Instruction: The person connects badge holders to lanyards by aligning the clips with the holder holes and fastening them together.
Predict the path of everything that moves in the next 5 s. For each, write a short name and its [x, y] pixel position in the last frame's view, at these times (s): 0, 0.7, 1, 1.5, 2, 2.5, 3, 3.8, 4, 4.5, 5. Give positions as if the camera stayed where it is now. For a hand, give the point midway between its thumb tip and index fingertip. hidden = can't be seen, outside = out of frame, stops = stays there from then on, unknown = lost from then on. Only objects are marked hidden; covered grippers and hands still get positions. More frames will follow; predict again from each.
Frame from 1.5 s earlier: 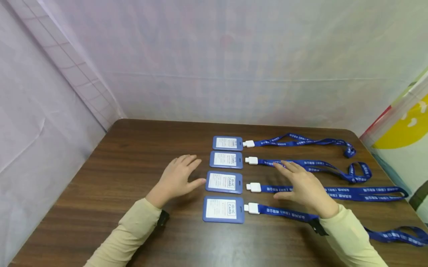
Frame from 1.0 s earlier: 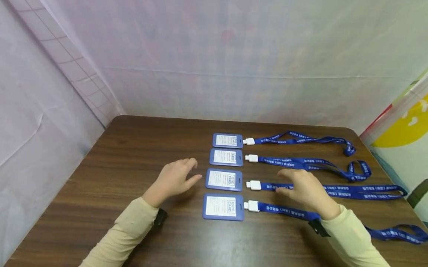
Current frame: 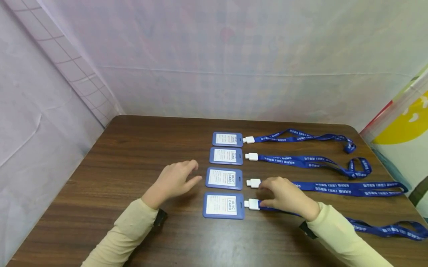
blue lanyard with white clip: [353, 224] [347, 222] [344, 221] [343, 220] stops
left hand: [197, 174] [204, 183] [209, 190] [213, 207] [213, 207] [213, 205] [213, 206] stops
right hand: [257, 197] [252, 206] stops

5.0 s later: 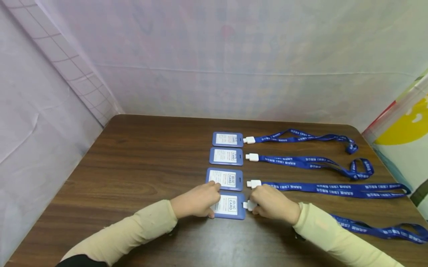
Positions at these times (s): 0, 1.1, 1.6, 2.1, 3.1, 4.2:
blue lanyard with white clip: [344, 222] [343, 223] [345, 226] [362, 227] stops
left hand: [211, 211] [211, 211] [218, 200] [212, 185] [208, 182] [215, 176]
right hand: [253, 209] [251, 208] [249, 206] [259, 196] [252, 187] [251, 186]

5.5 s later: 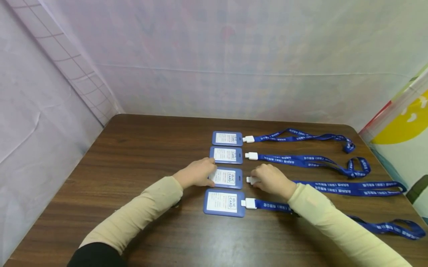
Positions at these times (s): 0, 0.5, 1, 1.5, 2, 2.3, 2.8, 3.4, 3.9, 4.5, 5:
left hand: [212, 180] [212, 180] [212, 180] [213, 180] [212, 181] [212, 181] [213, 181] [213, 181] [213, 181] [212, 179] [216, 165]
right hand: [251, 182] [250, 182] [249, 181] [249, 181] [247, 180] [247, 180] [247, 180] [247, 180] [245, 180] [243, 178] [247, 175]

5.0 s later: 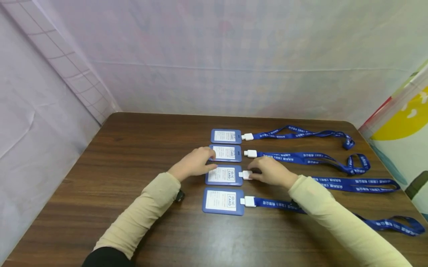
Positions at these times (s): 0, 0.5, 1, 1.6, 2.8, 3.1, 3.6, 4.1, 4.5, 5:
left hand: [214, 164] [212, 158] [211, 152] [212, 152] [214, 148] [214, 150] [213, 156] stops
right hand: [246, 173] [252, 167] [253, 158] [251, 154] stops

